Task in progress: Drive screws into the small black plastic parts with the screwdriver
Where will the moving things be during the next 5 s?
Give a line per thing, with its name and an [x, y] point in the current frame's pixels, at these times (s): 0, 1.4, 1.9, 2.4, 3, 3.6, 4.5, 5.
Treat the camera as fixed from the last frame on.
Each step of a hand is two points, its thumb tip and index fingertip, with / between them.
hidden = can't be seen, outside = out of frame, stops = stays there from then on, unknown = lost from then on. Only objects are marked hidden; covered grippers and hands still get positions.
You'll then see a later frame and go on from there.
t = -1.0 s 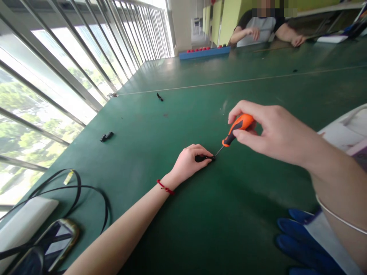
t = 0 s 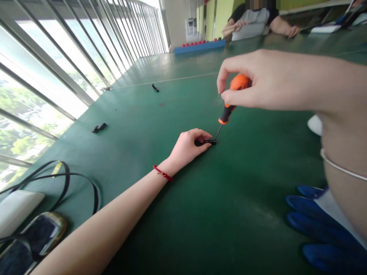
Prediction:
right hand: [222, 96]/[226, 97] [217, 94]/[222, 98] [216, 94]/[220, 90] [216, 88]/[227, 98] [219, 100]/[222, 98] [223, 100]/[220, 91] [221, 99]/[228, 107] [220, 102]/[221, 98]

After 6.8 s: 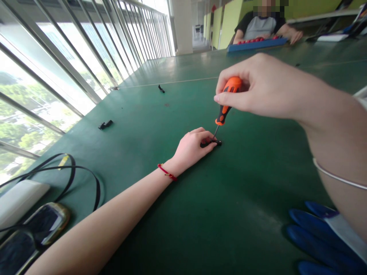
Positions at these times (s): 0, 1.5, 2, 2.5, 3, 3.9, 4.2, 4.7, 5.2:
left hand: [215, 145]/[216, 144] [215, 144]/[216, 143] [215, 144]/[216, 143] [214, 153]/[209, 148] [228, 164]/[217, 142] stops
right hand: [218, 100]/[223, 104] [213, 94]/[220, 102] [218, 99]/[219, 96] [222, 99]/[223, 96] [219, 98]/[224, 96] [212, 97]/[221, 99] [213, 94]/[220, 97] [215, 97]/[219, 95] [213, 100]/[220, 96]

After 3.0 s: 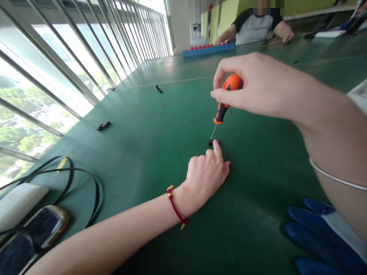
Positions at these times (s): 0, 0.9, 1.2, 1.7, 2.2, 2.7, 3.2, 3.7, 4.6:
right hand: [215, 97]/[220, 95] [208, 96]/[217, 99] [209, 93]/[216, 96] [211, 97]/[216, 94] [209, 99]/[216, 95] [211, 103]/[213, 93] [206, 102]/[217, 98] [211, 98]/[215, 97] [209, 100]/[218, 104]

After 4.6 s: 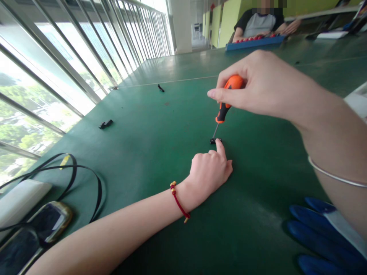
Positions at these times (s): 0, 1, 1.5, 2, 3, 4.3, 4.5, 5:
orange and black screwdriver: [225, 106] [226, 105] [224, 107] [227, 116] [230, 135] [225, 136] [226, 136] [227, 134]
left hand: [228, 162]/[218, 140] [228, 161]/[217, 139] [228, 161]/[217, 139] [229, 161]/[217, 140] [213, 141]/[214, 136] [213, 139]/[214, 138] [214, 140]/[215, 139] [214, 147]/[215, 147]
right hand: [212, 98]/[222, 102] [214, 96]/[223, 98] [209, 99]/[222, 100] [211, 114]/[218, 124] [222, 146]/[223, 140] [221, 145]/[219, 141] [221, 145]/[219, 141] [225, 143]/[219, 138]

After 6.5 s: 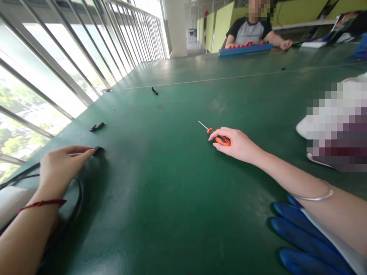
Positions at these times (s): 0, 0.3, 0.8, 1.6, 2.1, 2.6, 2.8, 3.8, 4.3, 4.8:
thin black plastic piece: hidden hidden [89, 142] [112, 142] [118, 144] [203, 142] [206, 144] stops
left hand: [96, 153]/[91, 151] [97, 152]/[91, 152] [92, 148]/[86, 145] [107, 144]/[105, 143] [120, 147]/[118, 144] [204, 145]/[205, 144] [204, 147]/[206, 145] unknown

